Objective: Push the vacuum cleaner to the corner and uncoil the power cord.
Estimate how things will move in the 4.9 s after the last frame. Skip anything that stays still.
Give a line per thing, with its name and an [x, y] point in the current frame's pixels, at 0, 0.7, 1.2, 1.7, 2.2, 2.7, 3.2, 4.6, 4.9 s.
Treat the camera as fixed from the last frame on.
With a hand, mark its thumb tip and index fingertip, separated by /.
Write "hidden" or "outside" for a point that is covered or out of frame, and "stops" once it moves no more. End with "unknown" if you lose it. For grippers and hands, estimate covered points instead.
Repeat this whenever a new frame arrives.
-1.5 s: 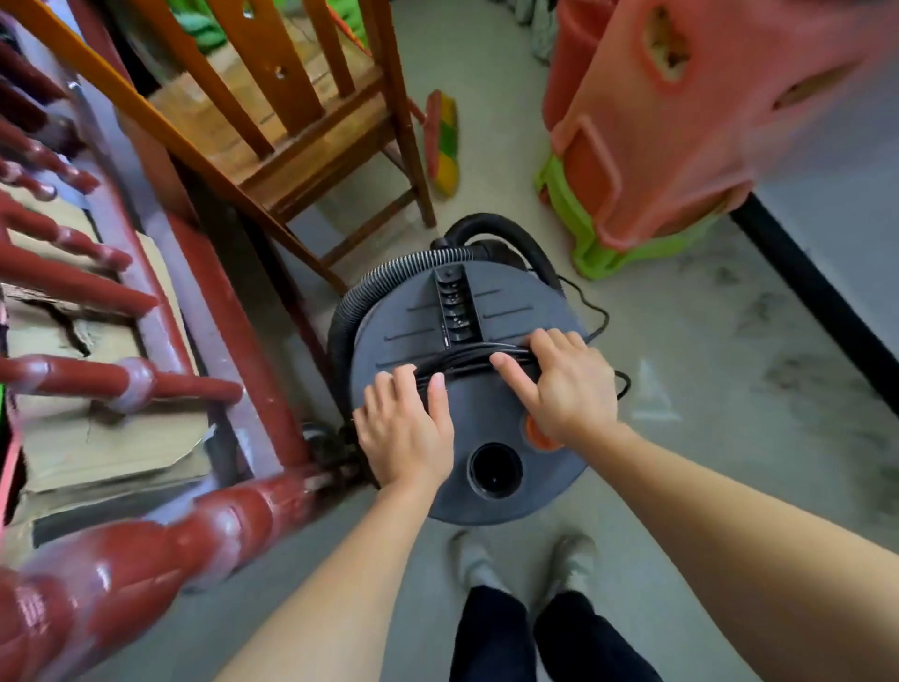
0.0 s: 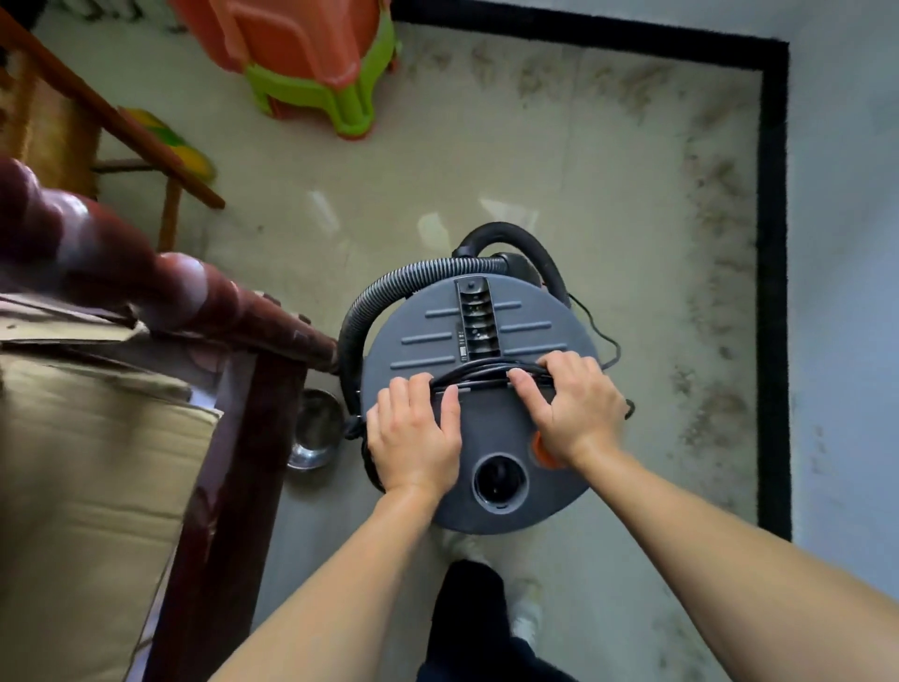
grey canister vacuum cleaner: [480, 401] [486, 527] [468, 526] stops
black power cord with plug: [480, 373] [506, 575] [459, 668] outside outside outside hidden outside outside
ribbed vacuum hose with nozzle: [442, 267] [499, 431] [495, 457] stops
left hand: [445, 389]/[425, 395] [467, 601]/[438, 575] [356, 670]/outside outside outside outside outside [781, 86]/[864, 44] [581, 49]/outside
right hand: [519, 370]/[543, 378] [544, 599]/[566, 589] outside outside outside unknown

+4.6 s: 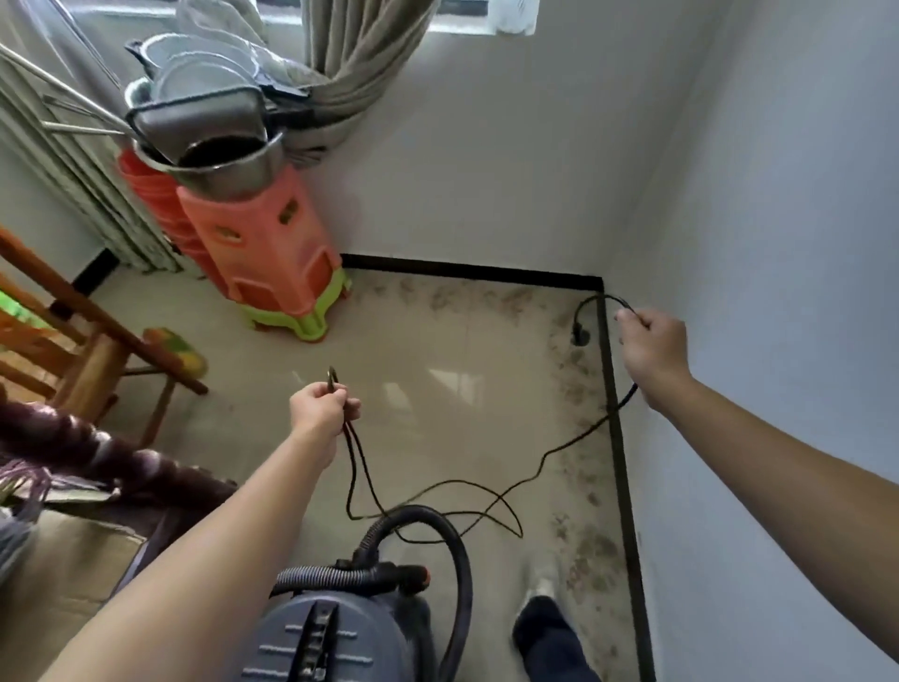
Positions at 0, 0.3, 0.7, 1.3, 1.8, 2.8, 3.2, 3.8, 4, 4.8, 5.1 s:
black power cord with plug: [492, 499] [454, 481] [419, 438] [436, 361] [464, 283] [530, 377] [543, 370] [548, 371] [550, 371] [468, 393] [457, 431]
left hand: [337, 397]/[344, 391] [300, 376]/[313, 359] [282, 386]/[285, 377] [463, 234]/[461, 241] [492, 177]/[475, 177] [542, 295]/[537, 295] [556, 295]/[551, 297] [555, 296]/[552, 299] [552, 296]/[550, 299] [467, 310]/[465, 310] [441, 353]/[436, 358]
right hand: [621, 312]/[628, 338] [532, 249]/[527, 258] [453, 230]/[447, 236] [478, 137]/[473, 129] [588, 211]/[588, 206] [621, 314]/[618, 320] [629, 315]/[623, 317] [634, 316]/[629, 323] [635, 317]/[630, 321] [540, 307]/[541, 302] [542, 327]/[543, 321]

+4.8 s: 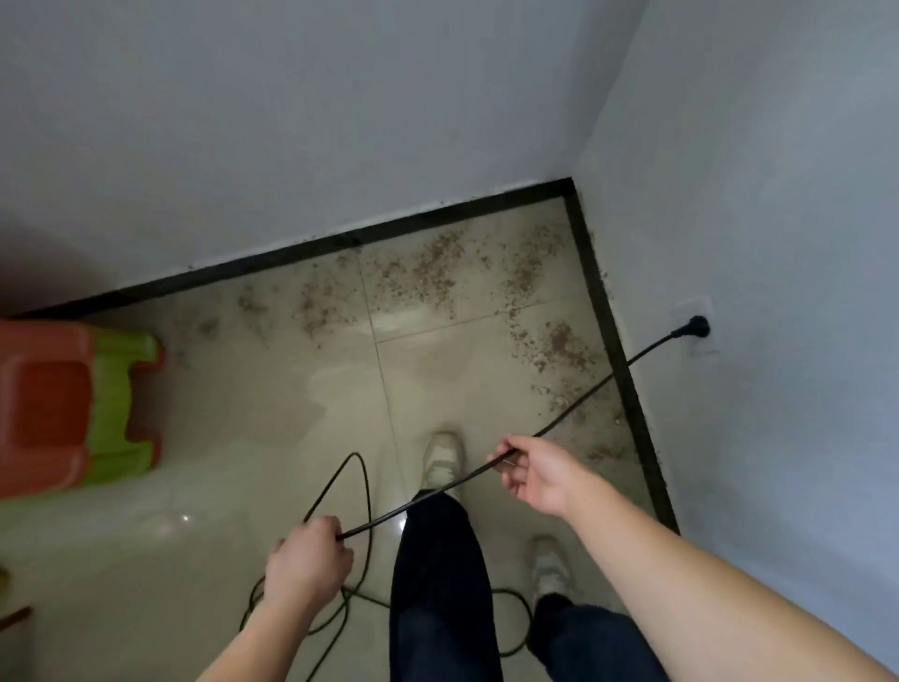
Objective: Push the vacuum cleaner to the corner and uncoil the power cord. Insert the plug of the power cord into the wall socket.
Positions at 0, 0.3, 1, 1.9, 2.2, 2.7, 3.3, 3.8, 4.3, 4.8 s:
black power cord with plug: [421, 498] [426, 580] [354, 610] stops
left hand: [342, 542]/[339, 544] outside outside outside outside outside outside outside outside outside
right hand: [504, 444]/[504, 447] [522, 500]/[524, 516] outside outside outside outside outside outside outside outside

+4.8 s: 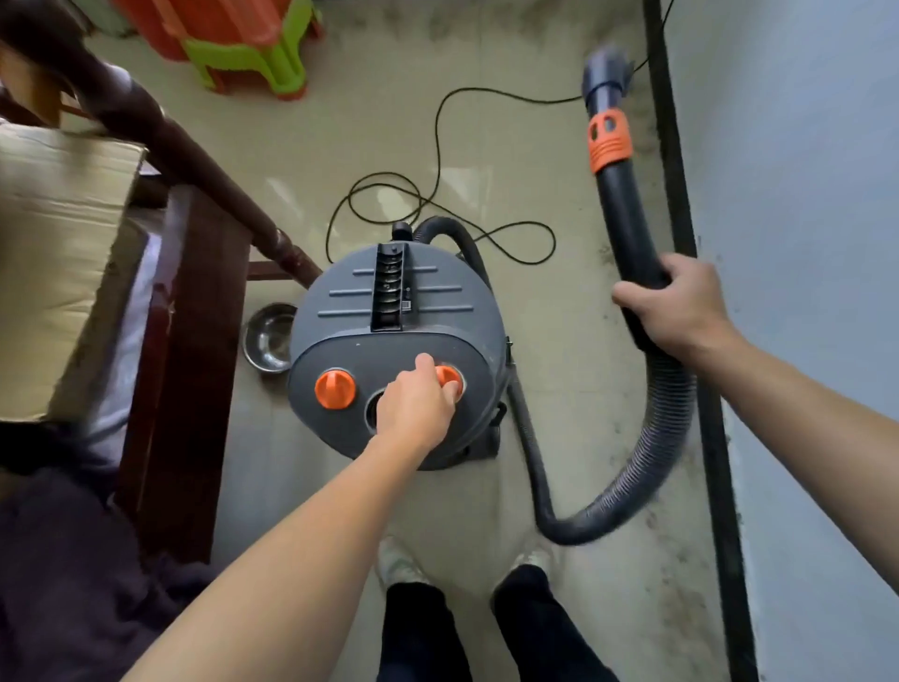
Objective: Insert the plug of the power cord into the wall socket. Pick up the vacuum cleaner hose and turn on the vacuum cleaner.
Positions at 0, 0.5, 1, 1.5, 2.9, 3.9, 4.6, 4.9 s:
ribbed vacuum hose with nozzle: [663, 429] [550, 435] [545, 447] [541, 455] [830, 271] outside outside outside
left hand: [448, 377]/[427, 380] [451, 382]/[434, 389] [427, 387]/[406, 384] [339, 378]/[329, 406] [544, 296]/[529, 292] outside outside outside
right hand: [611, 291]/[632, 294] [489, 358]/[505, 358] [485, 367]/[502, 367] [484, 367]/[502, 372] [891, 6]/outside outside outside outside

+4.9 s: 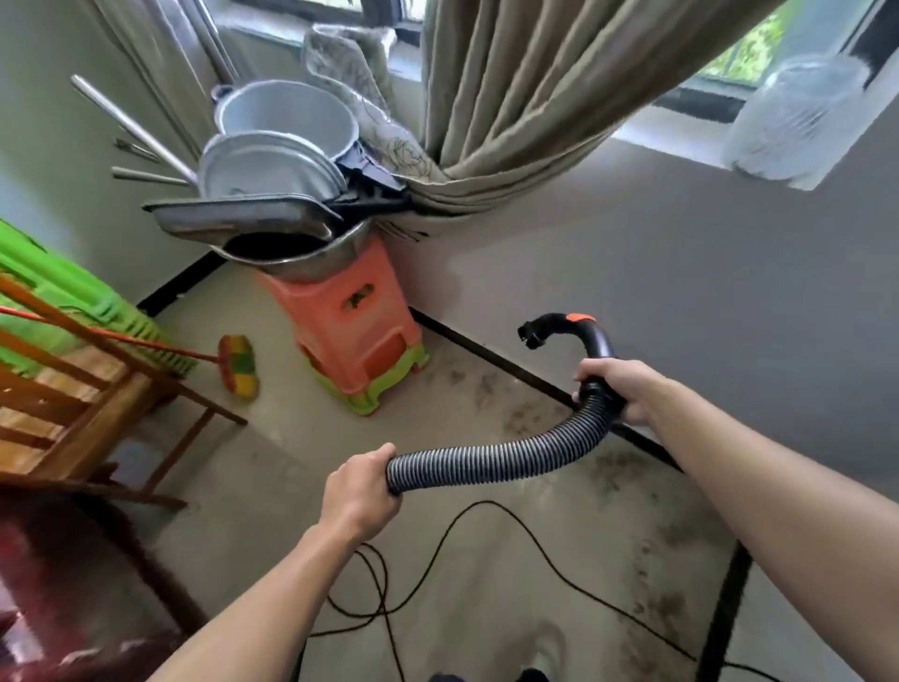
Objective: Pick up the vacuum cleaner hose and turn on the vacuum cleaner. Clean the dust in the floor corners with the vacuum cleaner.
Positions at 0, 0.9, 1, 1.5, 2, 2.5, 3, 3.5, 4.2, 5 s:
ribbed vacuum hose with nozzle: [527, 457] [506, 408] [510, 414] [480, 389] [511, 412] [494, 415] [470, 411] [484, 413] [476, 427] [478, 442]
left hand: [392, 481]/[389, 471] [434, 438]/[434, 431] [443, 441]/[442, 435] [442, 417]/[438, 412] [470, 416]/[469, 408] [446, 431]/[444, 422] [432, 440]/[429, 430] [434, 426]/[433, 419] [421, 434]/[421, 428] [417, 456]/[417, 446]
right hand: [573, 384]/[585, 382] [500, 359]/[511, 363] [501, 366]/[511, 366] [463, 349]/[466, 335] [499, 378]/[503, 362] [486, 372]/[495, 364] [459, 365]/[460, 349] [478, 371]/[479, 359] [477, 391]/[478, 384] [470, 406]/[470, 399]

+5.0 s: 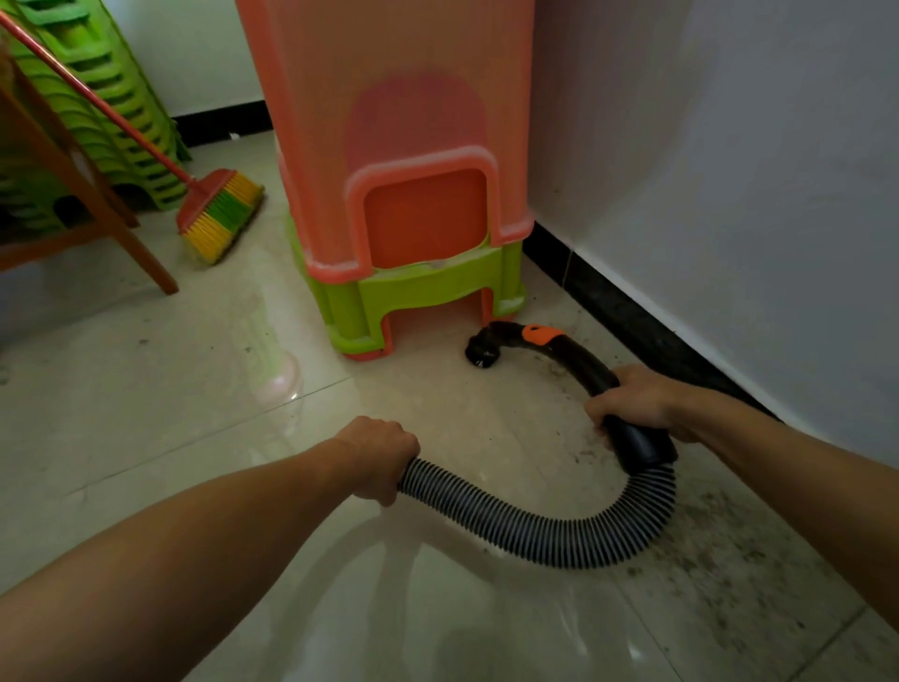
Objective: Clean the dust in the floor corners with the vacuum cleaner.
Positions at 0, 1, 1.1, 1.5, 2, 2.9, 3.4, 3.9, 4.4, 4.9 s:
ribbed vacuum hose with nozzle: [576, 543] [554, 457] [557, 456] [662, 502] [601, 536] [576, 588] [550, 538] [628, 654] outside [560, 606]
left hand: [393, 488]/[406, 462] [392, 460]/[400, 431] [397, 449]/[404, 423] [506, 452]/[513, 435] [453, 425]/[462, 411] [423, 445]/[434, 428] [405, 445]/[416, 425] [448, 485]/[462, 461] [427, 517]/[443, 486] [390, 488]/[405, 455]
right hand: [593, 426]/[594, 410] [586, 338]/[611, 314] [588, 339]/[612, 313] [666, 372]/[686, 347] [647, 426]/[672, 415] [651, 481]/[679, 474] [617, 441]/[632, 422] [682, 524]/[696, 514] [658, 540]/[669, 520] [618, 485]/[637, 468]

